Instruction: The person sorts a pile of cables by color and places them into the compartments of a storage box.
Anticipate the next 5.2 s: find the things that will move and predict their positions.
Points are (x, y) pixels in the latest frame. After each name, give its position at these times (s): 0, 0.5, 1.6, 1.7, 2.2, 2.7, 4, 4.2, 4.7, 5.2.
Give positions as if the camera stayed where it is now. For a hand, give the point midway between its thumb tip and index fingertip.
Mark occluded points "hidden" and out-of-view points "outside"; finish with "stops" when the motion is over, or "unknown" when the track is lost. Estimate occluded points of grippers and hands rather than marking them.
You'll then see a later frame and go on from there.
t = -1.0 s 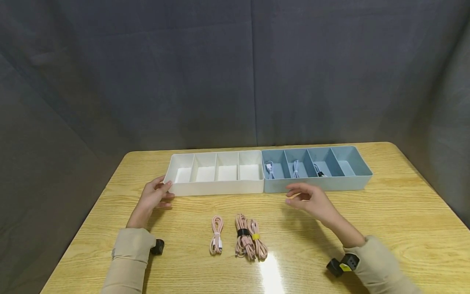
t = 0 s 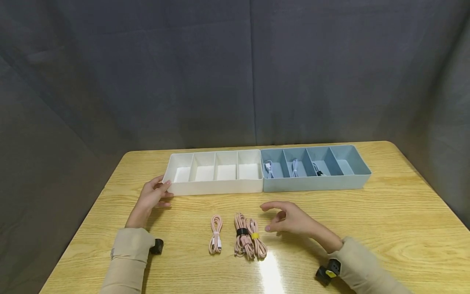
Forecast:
pink cable with yellow tie: (256, 238) (256, 238) (257, 239) (258, 238) (261, 238) (263, 236) (261, 205) (261, 199) (261, 184) (261, 169)
right hand: (262, 214) (256, 217) (255, 225) (257, 225) (260, 226) (264, 222) (269, 195) (269, 190) (270, 179) (271, 169)

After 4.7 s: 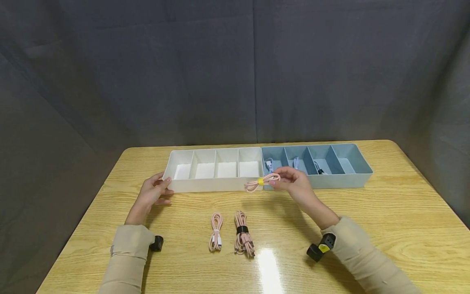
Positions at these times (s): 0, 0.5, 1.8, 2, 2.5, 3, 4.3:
pink cable with yellow tie: (261, 182) (262, 167) (244, 170) stops
right hand: (270, 177) (272, 167) (261, 162) (260, 165) (260, 169) (260, 173) (250, 191)

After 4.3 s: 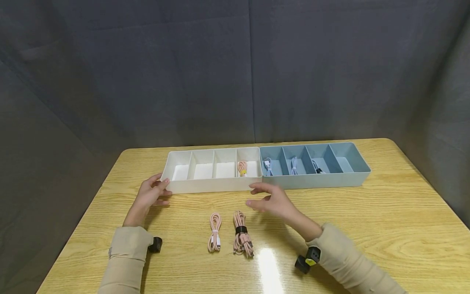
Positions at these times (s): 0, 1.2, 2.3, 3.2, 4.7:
pink cable with black strap: (242, 233) (242, 233) (242, 233) (240, 222) (236, 191)
right hand: (248, 191) (238, 215) (240, 215) (241, 205) (238, 177)

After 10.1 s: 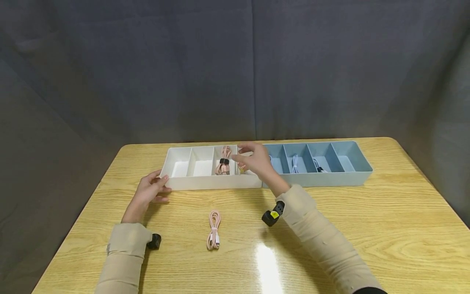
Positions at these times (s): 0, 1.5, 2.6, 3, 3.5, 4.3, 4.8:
pink cable with white plugs: (214, 230) (214, 230) (214, 230) (214, 230) (214, 230) (210, 229) (211, 220)
right hand: (235, 151) (226, 183) (216, 205) (217, 211) (217, 216) (219, 214) (216, 204)

